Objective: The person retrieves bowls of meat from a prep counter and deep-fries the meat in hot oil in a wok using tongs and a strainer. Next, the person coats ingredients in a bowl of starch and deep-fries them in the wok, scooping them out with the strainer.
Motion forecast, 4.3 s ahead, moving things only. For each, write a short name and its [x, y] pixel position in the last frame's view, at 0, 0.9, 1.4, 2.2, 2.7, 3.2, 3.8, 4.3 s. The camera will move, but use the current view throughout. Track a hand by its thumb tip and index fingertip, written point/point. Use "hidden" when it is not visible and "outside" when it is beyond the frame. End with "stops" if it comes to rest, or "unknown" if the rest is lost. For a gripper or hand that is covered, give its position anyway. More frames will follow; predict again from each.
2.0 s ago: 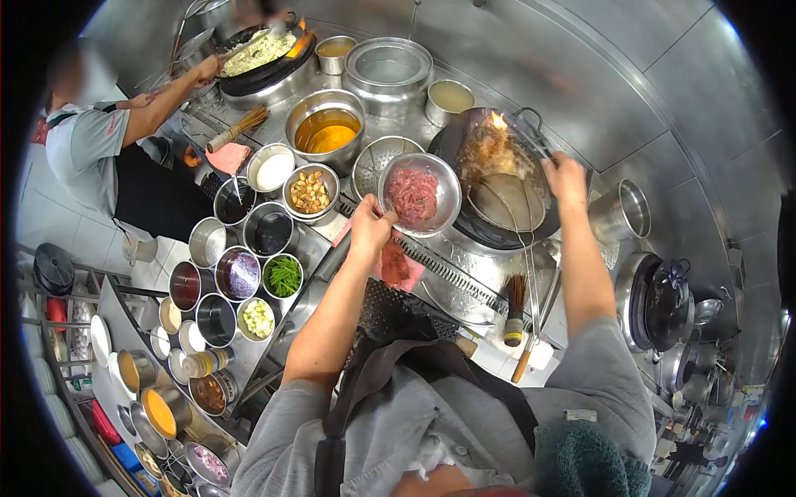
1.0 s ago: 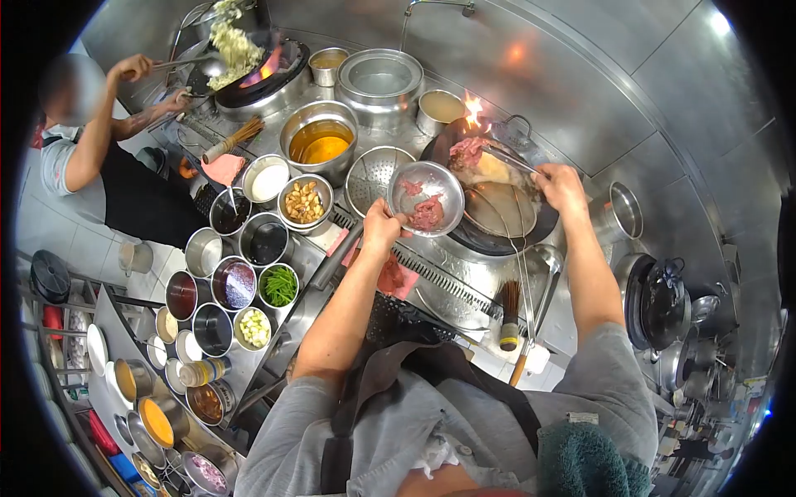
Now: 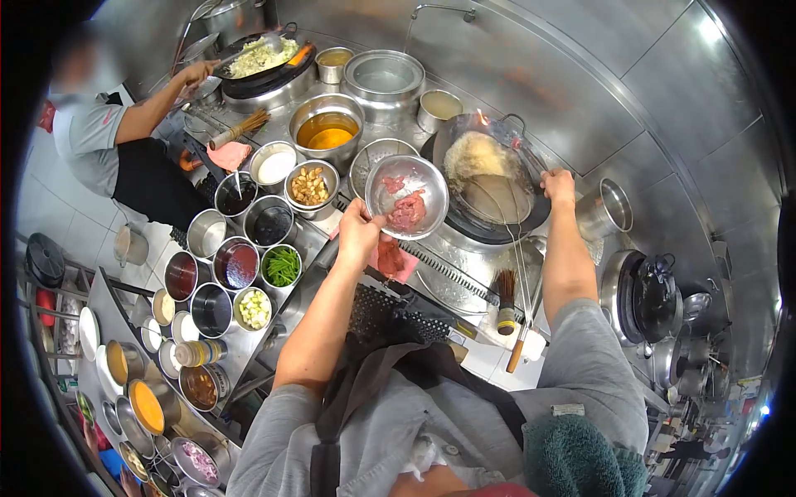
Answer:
shallow steel bowl: [407, 196] [402, 186] [435, 200] [448, 147] [435, 135] [449, 146] [469, 138] [480, 112]
metal tongs: [529, 162] [542, 137] [469, 231] [499, 159] [518, 122] [482, 163] [487, 175] [501, 156]
batch of thin meat slices: [407, 210] [396, 204] [427, 207] [454, 151] [422, 155] [441, 161] [455, 153] [468, 134]
left hand: [385, 217]/[374, 215] [373, 215]/[365, 213] [399, 214]/[392, 211] [417, 174]/[411, 171] [406, 168]/[399, 166] [415, 172]/[406, 171] [430, 164]/[421, 163] [439, 134]/[435, 128]
right hand: [543, 172]/[544, 181] [557, 166]/[564, 162] [500, 250]/[501, 240] [519, 175]/[518, 170] [534, 143]/[540, 137] [510, 186]/[511, 176] [507, 199]/[512, 191] [521, 174]/[521, 169]

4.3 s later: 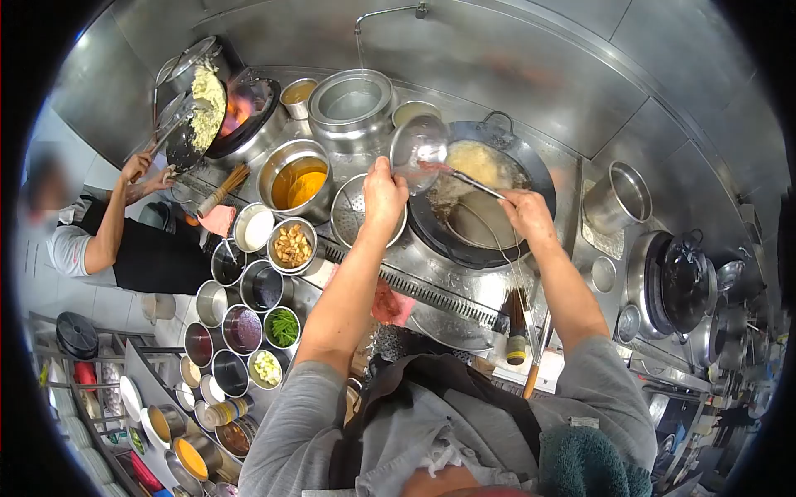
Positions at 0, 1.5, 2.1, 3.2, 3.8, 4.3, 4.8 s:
shallow steel bowl: [419, 154] [394, 334] [438, 343] outside stops
metal tongs: [474, 184] [613, 292] stops
long ladle with wooden grip: [545, 332] [545, 332] [545, 332] [545, 332] [545, 332] [561, 311] [546, 227]
left hand: [394, 177]/[388, 172] [363, 358]/[354, 355] [408, 373]/[402, 379] outside outside stops
right hand: [502, 201]/[502, 194] [616, 307]/[615, 309] [590, 347]/[587, 349] [416, 467]/[413, 458] [537, 404]/[546, 395] [544, 369]/[556, 354] [571, 300]/[575, 275]

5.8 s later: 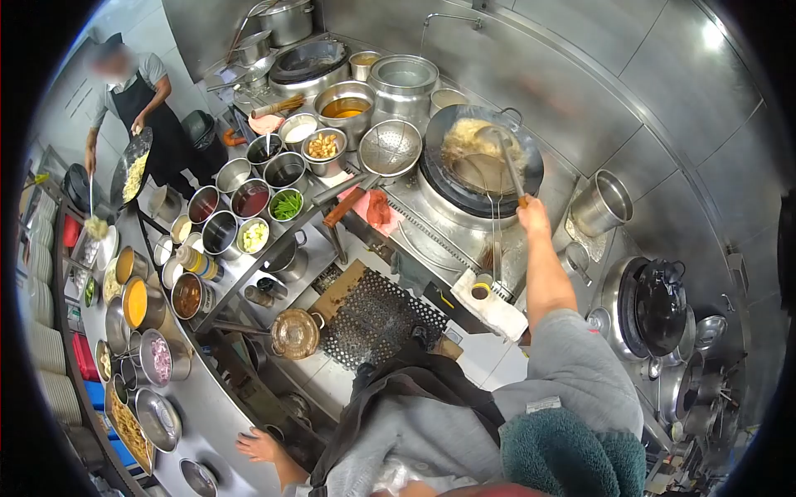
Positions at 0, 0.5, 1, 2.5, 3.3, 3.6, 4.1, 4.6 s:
long ladle with wooden grip: [510, 164] [557, 202] [517, 276] [510, 272] stops
fine mesh skimmer with wire handle: [480, 173] [480, 173] [480, 173] [494, 180] [505, 176] [536, 146] [512, 141] [477, 137]
left hand: [249, 432]/[238, 438] [251, 429]/[238, 436] [251, 430]/[238, 436] [261, 411]/[243, 420] [356, 285]/[347, 278] [316, 224]/[311, 226] [355, 202]/[356, 208] [363, 198]/[361, 195]
right hand: [522, 209]/[527, 191] [550, 250]/[553, 241] [491, 325]/[506, 314] [546, 262]/[546, 246] [568, 257]/[565, 239] [577, 239]/[578, 228] [511, 198]/[511, 201] [485, 204]/[482, 204]

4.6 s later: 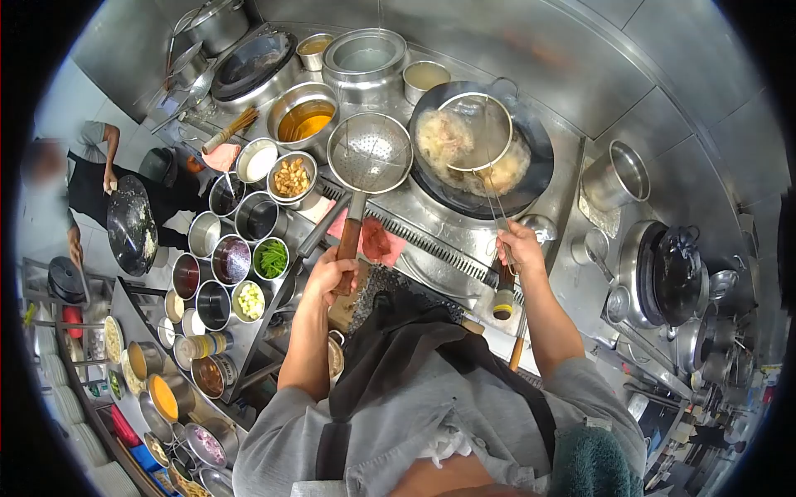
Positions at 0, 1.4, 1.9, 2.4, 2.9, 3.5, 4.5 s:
fine mesh skimmer with wire handle: [474, 132] [457, 90] [558, 131] [491, 132] [489, 133] [551, 130] [568, 105]
wire strainer with wooden handle: [369, 153] [377, 166] [366, 162] [369, 171] [368, 175] [374, 175] [375, 152]
batch of thin meat slices: hidden [378, 173] [368, 166] [372, 177] [368, 182] [374, 184] [376, 157]
batch of pork belly chunks: [445, 140] [445, 140] [445, 140] [460, 137] [455, 153] [473, 158] [473, 158]
left hand: [357, 261]/[353, 254] [363, 270]/[360, 264] [356, 263]/[352, 258] [359, 274]/[356, 267] [359, 279]/[355, 271] [361, 279]/[357, 273] [330, 250]/[334, 252]
right hand: [500, 232]/[497, 230] [521, 234]/[519, 213] [567, 237]/[567, 223] [504, 220]/[503, 221] [520, 238]/[515, 228] [558, 243]/[562, 226] [571, 209]/[577, 199]

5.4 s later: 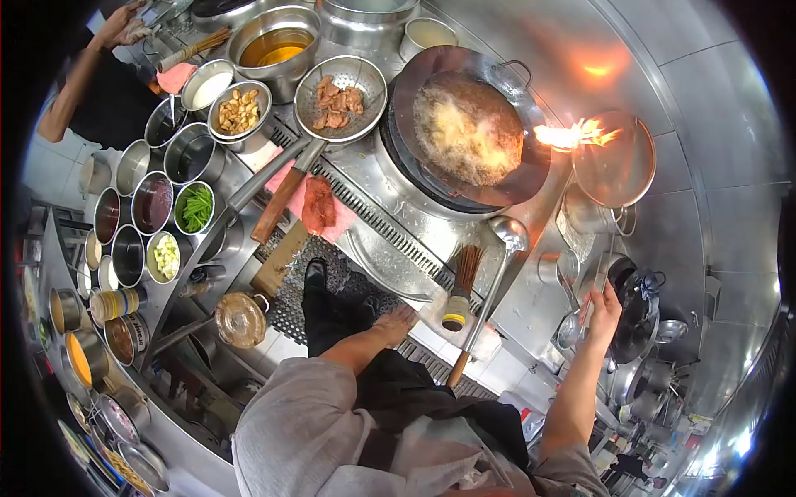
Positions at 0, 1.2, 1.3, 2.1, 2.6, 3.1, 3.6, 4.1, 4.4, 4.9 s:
fine mesh skimmer with wire handle: [613, 158] [517, 135] [522, 140] [532, 107] [495, 67] [485, 91] [517, 130] [477, 183] [477, 183] hidden
wire strainer with wooden handle: [341, 98] [341, 98] [341, 98] [338, 98] [336, 94] [333, 109] [351, 177] [243, 422] [238, 494] outside
batch of thin meat slices: [337, 103] [337, 103] [337, 103] [333, 106] [330, 102] [328, 116] [339, 186] [244, 451] outside outside
batch of pork belly chunks: [464, 134] [453, 117] [455, 121] [474, 135] stops
left hand: [403, 332]/[415, 313] [259, 288]/[260, 275] [257, 290]/[259, 277] [251, 216]/[259, 221] [273, 214]/[278, 219] [297, 227]/[297, 221] [314, 320]/[312, 303] [310, 476]/[301, 458] outside outside
right hand: [595, 288]/[595, 276] [500, 252]/[498, 249] [506, 261]/[503, 255] [526, 279]/[532, 256] [531, 221]/[533, 201] [533, 244]/[535, 224] [534, 240]/[540, 216] [415, 315]/[408, 303] [325, 351]/[317, 340] [283, 395]/[276, 387]

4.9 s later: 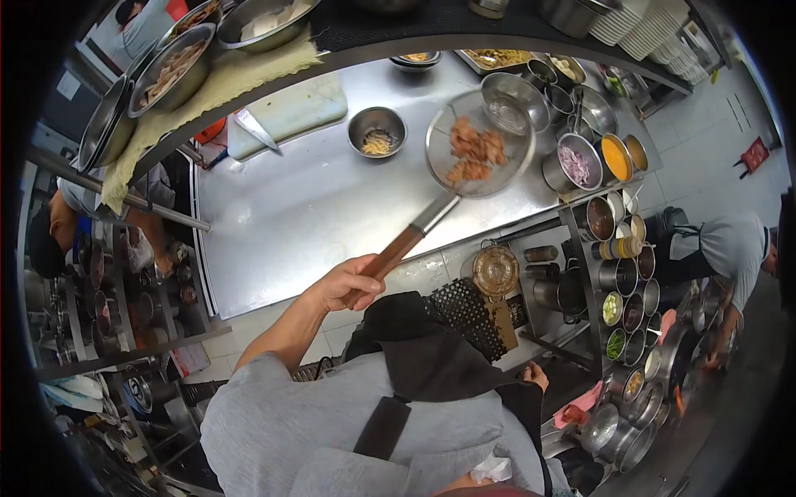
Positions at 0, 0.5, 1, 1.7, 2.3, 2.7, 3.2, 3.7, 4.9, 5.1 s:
fine mesh skimmer with wire handle: hidden hidden hidden hidden outside outside outside [577, 496] outside outside
wire strainer with wooden handle: [480, 143] [403, 99] [467, 124] [602, 315] [616, 469] [617, 484] [627, 469] [631, 462] [627, 443] [627, 446]
batch of thin meat slices: [475, 150] [378, 128] [374, 124] [374, 124] hidden hidden hidden hidden hidden hidden
batch of pork belly chunks: [559, 493] [559, 493] [559, 493] [559, 493] [559, 493] [559, 493] [578, 488] [587, 483] [607, 430] [606, 433]
left hand: [381, 288]/[393, 271] [355, 250]/[384, 230] [375, 269]/[397, 251] [456, 338]/[470, 322] [540, 414]/[547, 408] [573, 436]/[575, 431] [593, 431]/[594, 427] [602, 424]/[602, 420] [602, 399]/[600, 397] [604, 393]/[600, 387]
right hand: [530, 368]/[531, 362] [524, 381]/[526, 374] [520, 383]/[523, 377] [500, 433]/[502, 430] outside outside [538, 496]/[537, 496] [548, 492]/[543, 491] outside outside

